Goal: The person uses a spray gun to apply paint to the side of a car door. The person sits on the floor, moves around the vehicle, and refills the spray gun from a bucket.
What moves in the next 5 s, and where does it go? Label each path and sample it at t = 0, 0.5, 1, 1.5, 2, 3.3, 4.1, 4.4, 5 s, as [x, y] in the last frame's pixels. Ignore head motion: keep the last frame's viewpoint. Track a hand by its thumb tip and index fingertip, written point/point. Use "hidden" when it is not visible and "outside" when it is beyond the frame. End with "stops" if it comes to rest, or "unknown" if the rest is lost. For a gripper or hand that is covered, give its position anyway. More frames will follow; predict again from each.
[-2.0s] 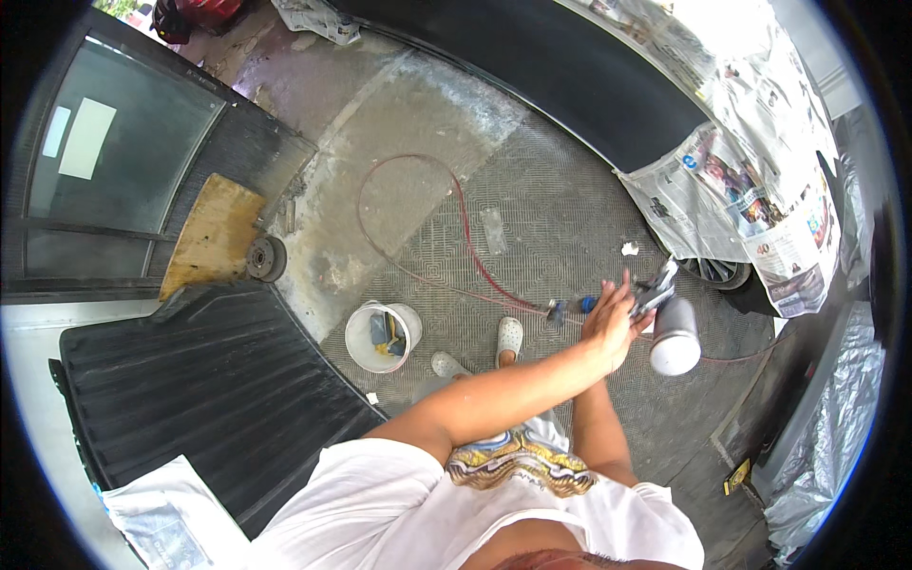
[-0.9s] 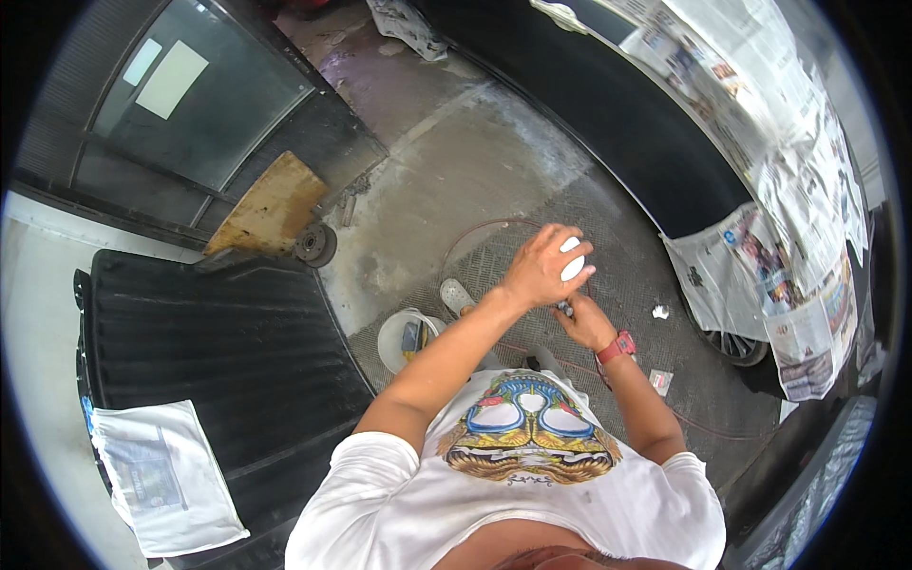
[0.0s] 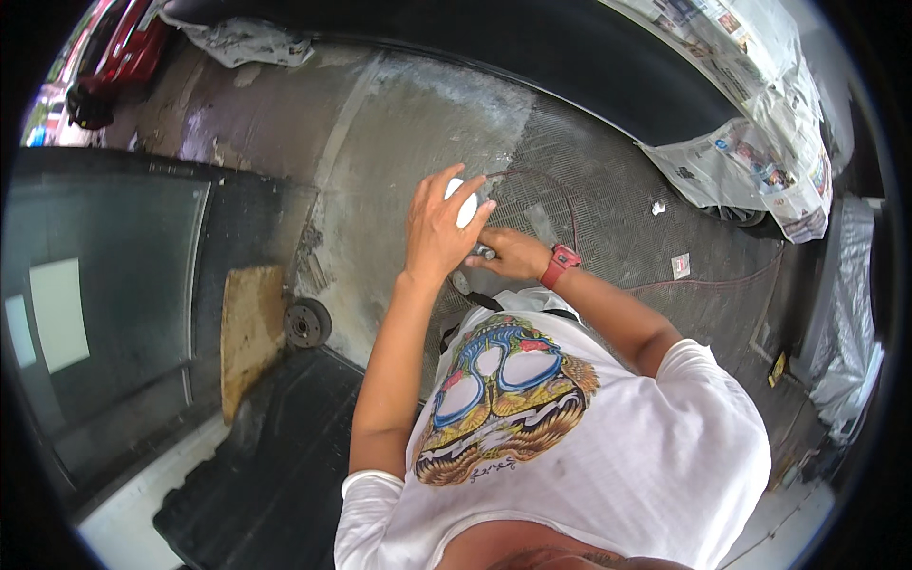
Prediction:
metal paint spray gun with air hose: [470, 231] [400, 166] [414, 135] [500, 145] [508, 116] [491, 99] [488, 94] [507, 104] [507, 105]
round silver paint cup lid: [460, 202] [394, 138] [416, 116] [516, 147] [534, 128] [517, 109] [516, 103] [537, 112] [534, 112]
left hand: [489, 206]/[481, 180] [409, 132]/[411, 124] [397, 94]/[396, 70] [295, 246]/[293, 248] [395, 183]/[394, 186] [463, 119]/[466, 118] stops
right hand: [471, 264]/[466, 238] [397, 206]/[404, 200] [409, 146]/[424, 140] [482, 143]/[491, 150] [503, 115]/[509, 114] [490, 99]/[480, 96] [490, 92]/[480, 92] [510, 101]/[499, 102] [513, 103]/[501, 100]

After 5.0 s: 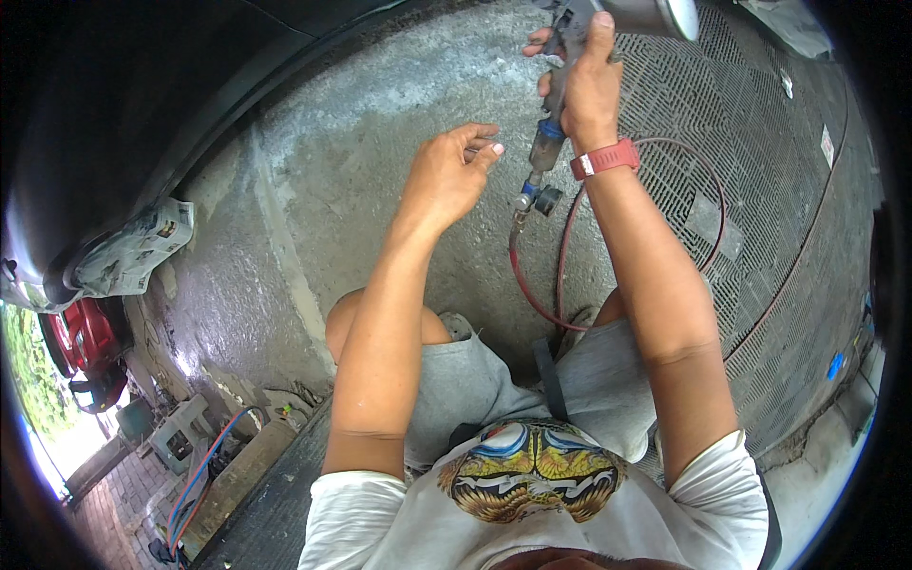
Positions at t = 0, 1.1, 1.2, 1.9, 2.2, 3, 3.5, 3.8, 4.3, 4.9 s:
metal paint spray gun with air hose: [581, 28] [674, 25] [683, 30] [613, 21] [683, 39] [549, 28] [474, 33] [550, 21] [604, 26] [524, 22]
round silver paint cup lid: [681, 17] [757, 40] [768, 51] [697, 29] [761, 72] [633, 26] [554, 5] [631, 10] [694, 36] outside
left hand: [498, 147]/[491, 133] [479, 144]/[487, 131] [477, 145]/[485, 132] [482, 148]/[487, 133] [473, 151]/[478, 136] [453, 163]/[461, 143] [424, 167]/[431, 148] [424, 168]/[432, 147] [441, 160]/[449, 138] [439, 174]/[439, 152]
right hand: [604, 13]/[546, 26] [705, 23]/[642, 14] [711, 26]/[651, 21] [648, 23]/[584, 13] [709, 45]/[656, 20] [572, 25]/[513, 32] [490, 26]/[448, 50] [568, 16]/[515, 30] [627, 26]/[571, 23] [546, 17]/[492, 35]

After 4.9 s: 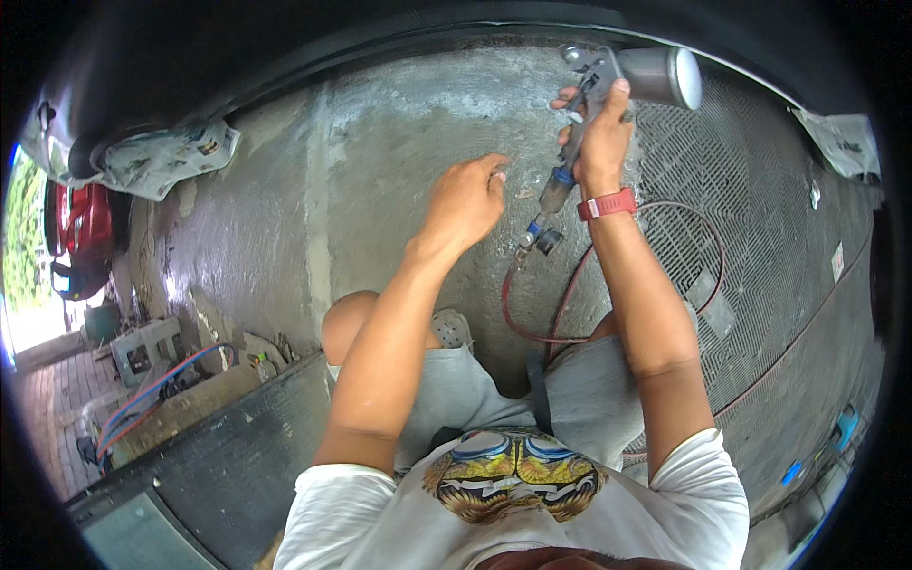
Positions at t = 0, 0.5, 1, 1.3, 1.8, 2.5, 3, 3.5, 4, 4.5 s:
metal paint spray gun with air hose: [606, 78] [510, 73] [489, 36] [477, 52] [448, 45] [450, 66] [387, 87] [363, 100] [293, 146] [252, 162]
round silver paint cup lid: [685, 78] [581, 52] [572, 13] [542, 30] [509, 6] [509, 39] [431, 50] [390, 60] [275, 128] [224, 161]
left hand: [500, 176]/[504, 159] [413, 332]/[405, 292] [370, 288]/[367, 260] [353, 235]/[356, 212] [403, 197]/[410, 182] [354, 191]/[360, 178] [331, 208]/[334, 192] [339, 176]/[337, 149] [293, 154]/[317, 151] [254, 165]/[272, 159]
right hand: [625, 81]/[576, 80] [519, 72]/[483, 85] [513, 32]/[458, 40] [486, 46]/[456, 60] [448, 37]/[441, 47] [440, 62]/[441, 74] [380, 88]/[378, 100] [351, 106]/[362, 115] [293, 188]/[306, 160] [687, 331]/[710, 305]

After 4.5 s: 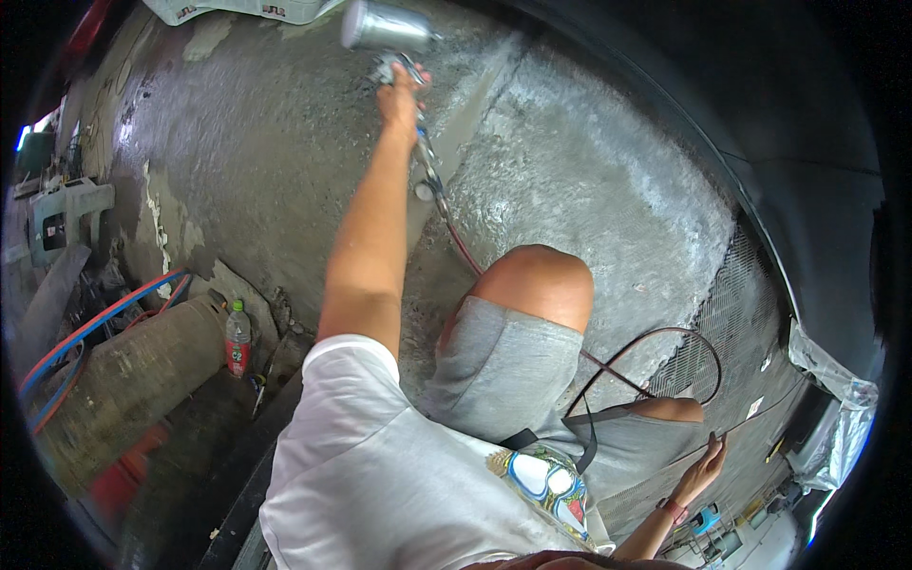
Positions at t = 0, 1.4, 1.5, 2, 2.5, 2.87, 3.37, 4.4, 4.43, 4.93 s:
metal paint spray gun with air hose: [393, 54] [646, 171] [649, 167] [486, 75] [329, 28] [298, 18] [522, 104] [486, 56] [472, 52] [301, 5]
round silver paint cup lid: [352, 23] [659, 141] [662, 138] [461, 28] outside outside [514, 66] [466, 6] [446, 0] outside
left hand: [397, 62]/[420, 70] [647, 177]/[635, 194] [649, 175]/[634, 193] [493, 84]/[498, 93] [335, 37]/[350, 43] [310, 29]/[330, 40] [529, 115]/[523, 135] [492, 67]/[496, 83] [477, 61]/[482, 75] [305, 16]/[319, 23]
right hand: [720, 443]/[726, 431] [691, 417]/[696, 402] [690, 420]/[695, 405] [685, 435]/[691, 419] [687, 436]/[693, 423] [688, 435]/[695, 422] [688, 432]/[693, 416] stops

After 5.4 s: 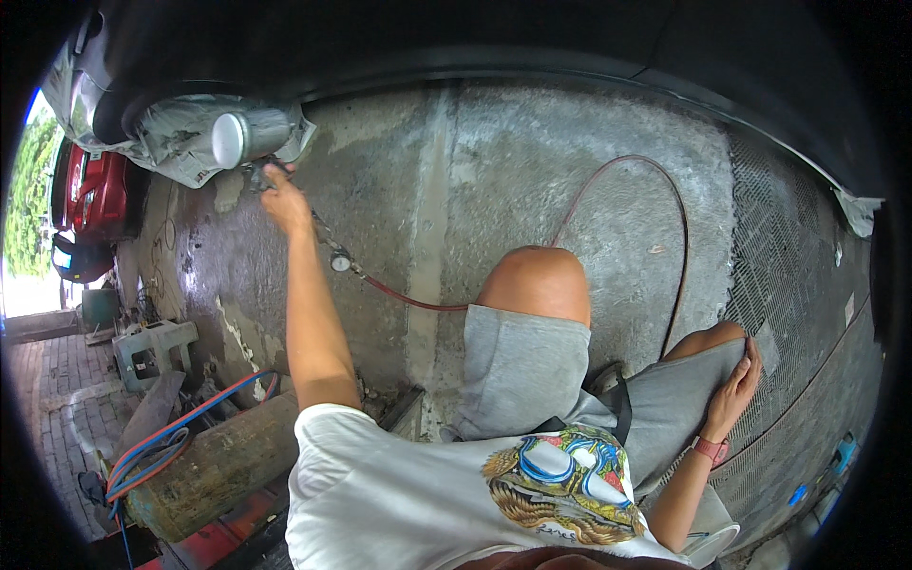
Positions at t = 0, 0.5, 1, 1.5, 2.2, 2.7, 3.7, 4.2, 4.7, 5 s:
metal paint spray gun with air hose: [262, 155] [443, 129] [529, 101] [306, 134] [281, 138] [554, 169] [484, 166] [457, 141] [514, 81] [351, 107]
round silver paint cup lid: [228, 141] [426, 103] [509, 57] [266, 114] [266, 103] [653, 169] [537, 151] [429, 104] [494, 36] [309, 82]
left hand: [271, 163]/[291, 169] [443, 143]/[455, 158] [526, 111]/[541, 123] [308, 143]/[328, 140] [287, 160]/[302, 161] [477, 217]/[490, 192] [464, 233]/[446, 175] [461, 151]/[485, 157] [516, 90]/[531, 102] [352, 114]/[373, 115]
right hand: [746, 357]/[751, 340] [744, 359]/[747, 340] [742, 360]/[746, 342] [744, 356]/[747, 338] [676, 319]/[689, 280] [533, 187]/[527, 168] [417, 233]/[463, 166] [674, 339]/[700, 296] [727, 366]/[748, 350] [729, 364]/[749, 349]

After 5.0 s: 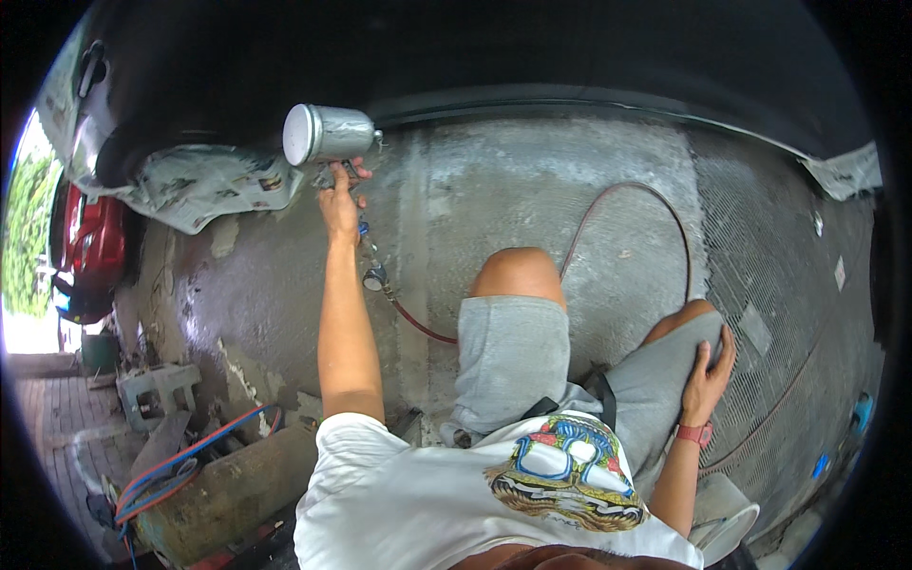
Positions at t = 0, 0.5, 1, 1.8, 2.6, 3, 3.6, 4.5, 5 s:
metal paint spray gun with air hose: [335, 154] [226, 198] [284, 172] [458, 97] [210, 186] [211, 173] [438, 84] [196, 175] [145, 198]
round silver paint cup lid: [298, 134] [197, 185] [247, 154] [432, 58] [177, 175] [175, 159] [424, 37] [149, 170] [116, 190]
left hand: [336, 160]/[354, 160] [231, 205]/[249, 204] [286, 178]/[305, 176] [461, 108]/[477, 113] [213, 195]/[233, 193] [215, 182]/[232, 179] [437, 92]/[460, 111] [195, 184]/[221, 175] [151, 207]/[172, 204]

